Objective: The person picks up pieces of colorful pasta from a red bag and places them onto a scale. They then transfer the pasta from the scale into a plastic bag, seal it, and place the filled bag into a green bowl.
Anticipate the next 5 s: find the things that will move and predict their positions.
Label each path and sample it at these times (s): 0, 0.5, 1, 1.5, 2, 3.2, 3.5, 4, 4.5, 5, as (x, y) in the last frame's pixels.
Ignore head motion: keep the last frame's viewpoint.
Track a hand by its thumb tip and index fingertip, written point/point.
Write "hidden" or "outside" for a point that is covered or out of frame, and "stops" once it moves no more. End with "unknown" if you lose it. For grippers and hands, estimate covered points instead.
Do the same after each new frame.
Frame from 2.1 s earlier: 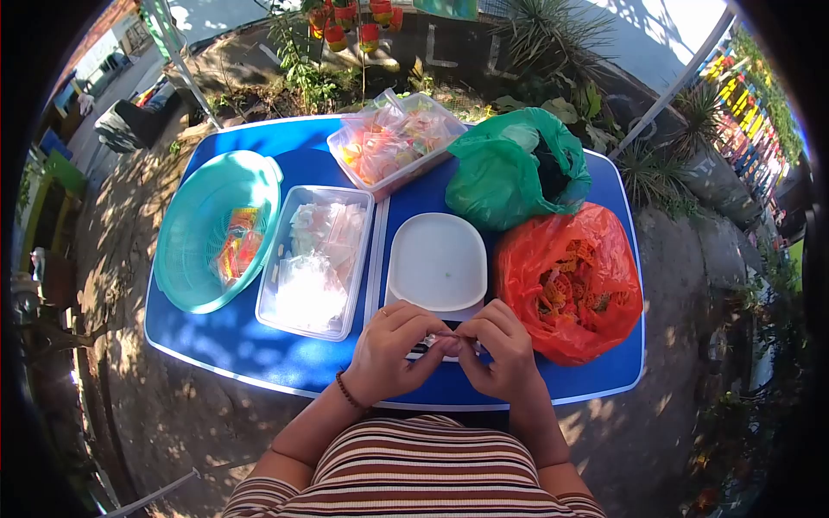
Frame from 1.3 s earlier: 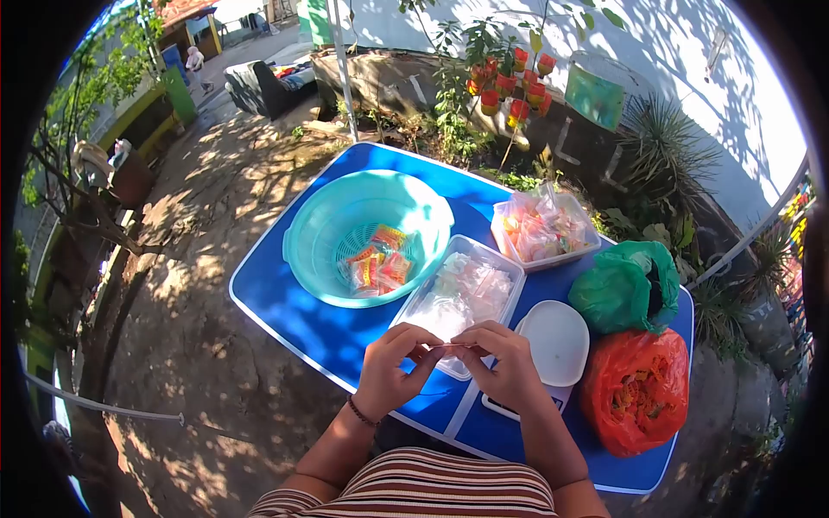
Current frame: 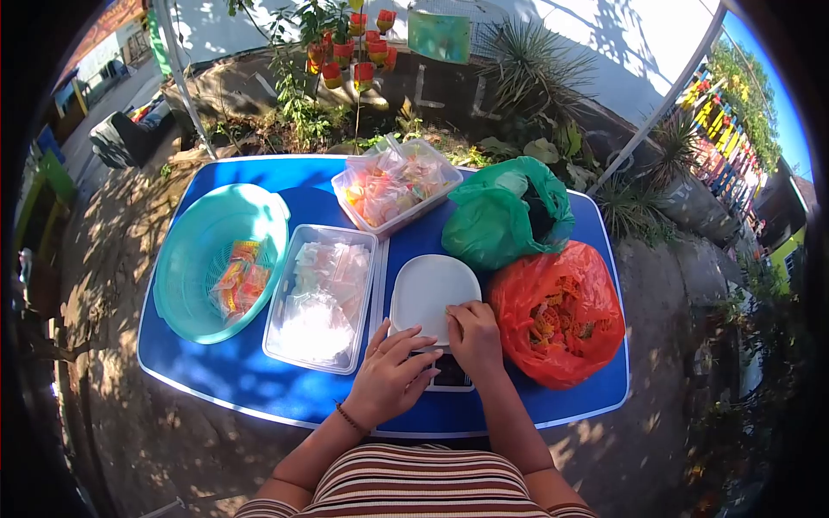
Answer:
long white pasta piece: hidden hidden hidden hidden (554, 314) (466, 308) stops
left hand: (431, 375)/(438, 358) (421, 357)/(424, 340) (497, 377)/(510, 361) (520, 371)/(528, 346) (513, 367)/(521, 346) (535, 338)/(539, 318) (524, 328)/(540, 277) (517, 317)/(550, 268) (527, 316)/(542, 270) (530, 375)/(547, 353)
right hand: (452, 319)/(451, 311) (409, 367)/(411, 354) (564, 332)/(563, 323) (547, 342)/(550, 328) (553, 311)/(553, 306) (547, 318)/(548, 304) (568, 321)/(569, 323) (594, 268)/(594, 271) (574, 301)/(566, 288) (572, 300)/(572, 294)

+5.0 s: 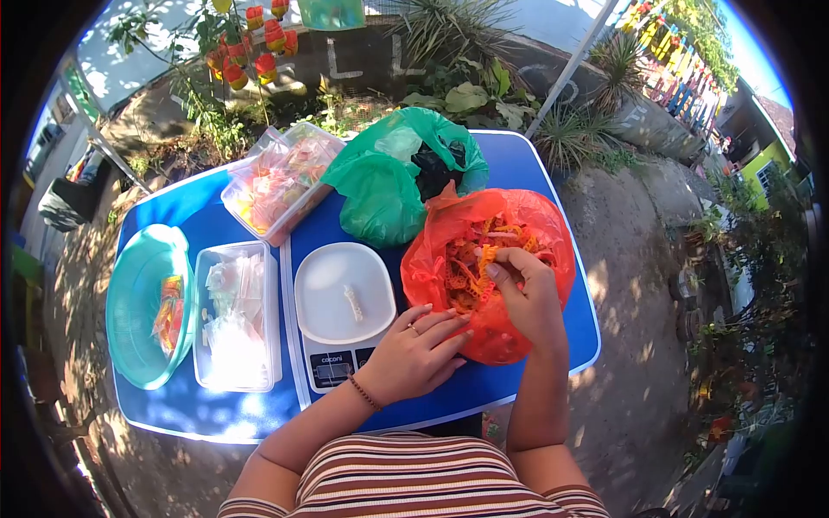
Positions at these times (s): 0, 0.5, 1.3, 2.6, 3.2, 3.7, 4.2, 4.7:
orange pasta piece: (487, 260) (360, 285) (349, 298) stops
green pasta piece: hidden hidden hidden (528, 295) (505, 285) (481, 278) stops
left hand: (455, 361)/(469, 335) (434, 376)/(447, 350) (463, 318)/(460, 286) (456, 364)/(465, 337) (459, 357)/(468, 327) (451, 365)/(459, 338) (449, 368)/(457, 342) (423, 353)/(427, 340)
right hand: (489, 266)/(489, 259) (362, 296)/(373, 293) (499, 329)/(516, 293) (535, 305)/(543, 298) (510, 281)/(508, 282) (490, 296)/(489, 282) (481, 324)/(485, 313) (471, 306)/(475, 297)

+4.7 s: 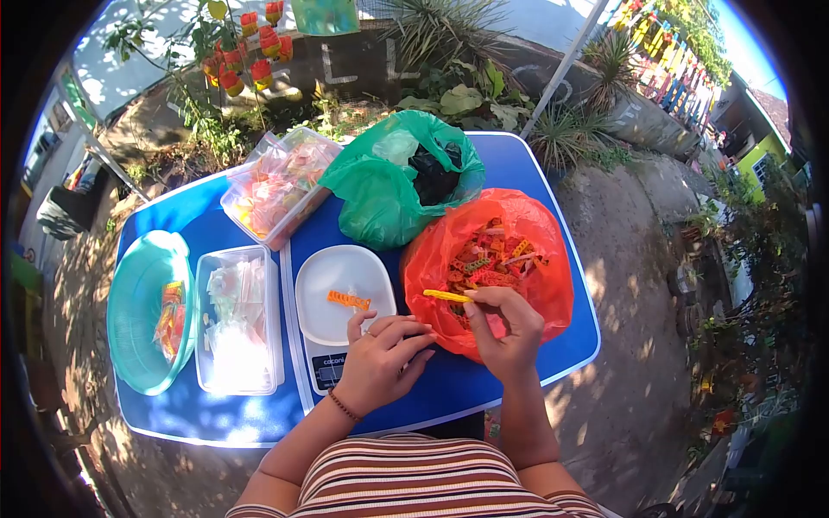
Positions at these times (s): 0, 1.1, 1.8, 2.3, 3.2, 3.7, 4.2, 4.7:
yellow pasta piece: (448, 297) (322, 305) stops
pinkish-red pasta piece: hidden hidden (347, 300) (334, 312) (330, 305) stops
left hand: (424, 351)/(427, 339) (359, 322)/(360, 307) (315, 328)/(312, 310) (324, 331)/(322, 315) (323, 368)/(325, 351) (326, 371)/(327, 353) (338, 370)/(340, 354) (350, 366)/(353, 350)
right hand: (470, 304)/(473, 294) (491, 289)/(487, 275) (346, 299)/(348, 285) (365, 308)/(357, 294) (378, 348)/(375, 338) (371, 353)/(369, 341) (502, 257)/(500, 247) (505, 248)/(504, 241)

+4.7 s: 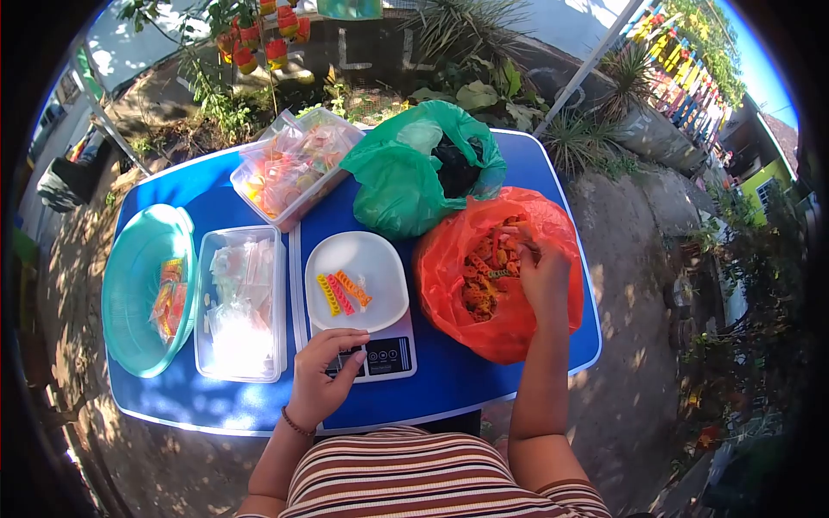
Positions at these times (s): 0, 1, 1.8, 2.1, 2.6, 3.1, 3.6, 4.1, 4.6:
small white pasta fragment: hidden (480, 251) (369, 280) stops
small clear zip bag: hidden hidden hidden hidden hidden hidden (229, 315) (335, 357) (362, 378)
left hand: (361, 357)/(366, 340) (352, 361)/(357, 345) (338, 364)/(341, 347) (343, 362)/(345, 343) (320, 344)/(321, 324) (246, 327)/(242, 308) (233, 323)/(228, 319) (303, 344)/(295, 328) (377, 388)/(369, 352)
right hand: (521, 247)/(520, 241) (481, 251)/(482, 244) (397, 283)/(396, 269) (407, 319)/(405, 304) (367, 312)/(366, 298) (288, 334)/(285, 321) (282, 365)/(275, 347) (361, 350)/(355, 342) (383, 371)/(383, 361)

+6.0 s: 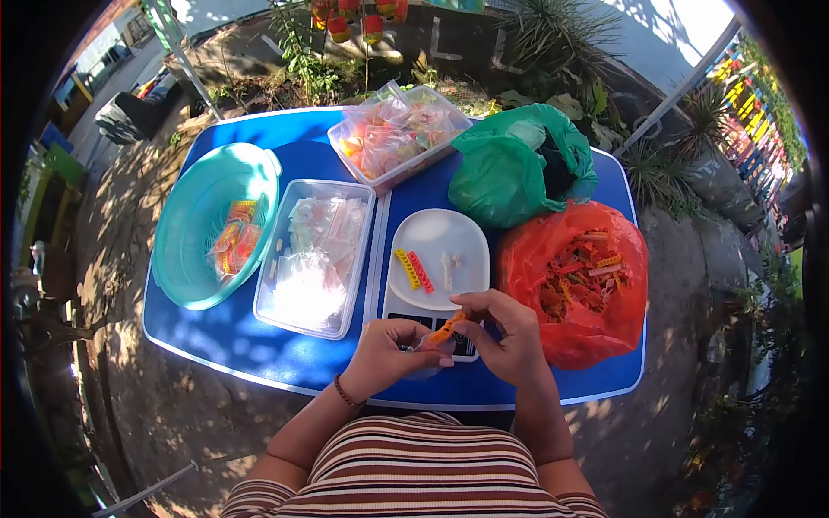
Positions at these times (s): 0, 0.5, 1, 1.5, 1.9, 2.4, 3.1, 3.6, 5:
long white pasta piece: (447, 272) (447, 272) (447, 272) (447, 272) (447, 272) (447, 272) (447, 272) (455, 277) (438, 304)
orange pasta piece: (444, 330) (418, 358) (400, 352) (400, 346) (400, 341) (398, 334) (419, 359) (420, 337) (441, 346)
yellow pasta piece: (407, 268) (407, 268) (407, 268) (407, 268) (407, 268) (413, 279) (431, 320) (422, 307) hidden
pinkish-red pasta piece: (421, 272) (421, 272) (423, 272) (425, 317) (407, 334) (405, 329) (420, 332) (431, 334) (450, 341)
small white pasta fragment: (457, 260) (457, 260) (457, 260) (457, 260) (457, 260) (457, 260) (457, 260) hidden (439, 304)
small clear zip bag: (434, 344) (422, 347) (403, 338) (422, 330) (404, 330) (400, 324) (428, 343) (425, 328) (444, 335)
left hand: (443, 361)/(440, 341) (427, 324)/(445, 323) (410, 319)/(415, 316) (433, 333)/(434, 324) (404, 305)/(415, 300) (398, 304)/(404, 301) (441, 338)/(437, 323) (419, 309)/(429, 305) (445, 316)/(449, 315)
right hand: (458, 324)/(457, 309) (440, 339)/(440, 332) (436, 287)/(439, 276) (438, 315)/(433, 307) (423, 288)/(421, 279) (424, 291)/(427, 278) (443, 311)/(442, 302) (450, 274)/(455, 261) (441, 289)/(432, 284)

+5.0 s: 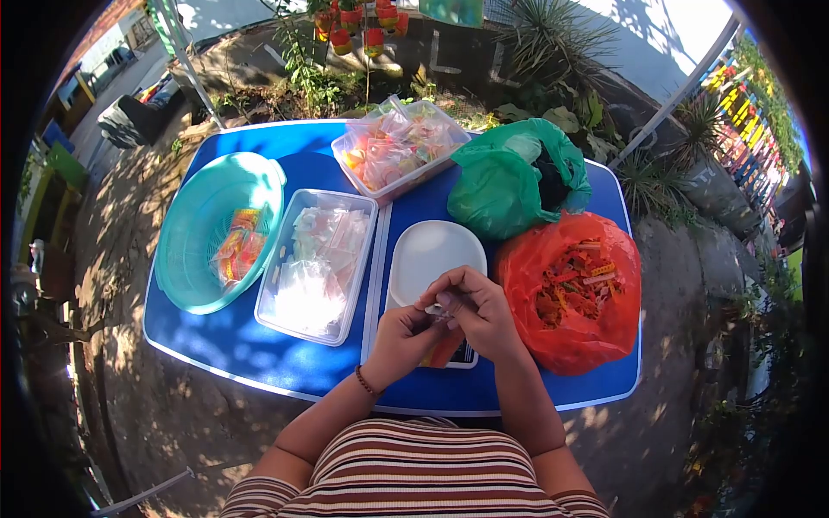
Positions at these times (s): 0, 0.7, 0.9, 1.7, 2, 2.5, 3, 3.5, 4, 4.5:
left hand: (444, 323)/(448, 322) (445, 312)/(452, 305) (444, 317)/(452, 309) (443, 325)/(457, 311) (443, 317)/(454, 304) (443, 321)/(454, 328) (443, 326)/(456, 315) (429, 324)/(440, 314) stops
right hand: (441, 296)/(432, 291) (468, 291)/(454, 279) (463, 300)/(448, 290) (470, 310)/(461, 302) (466, 311)/(462, 301) (456, 329)/(462, 321) (457, 332)/(465, 323) (462, 331)/(468, 315) (460, 327)/(461, 309) (450, 333)/(450, 313)

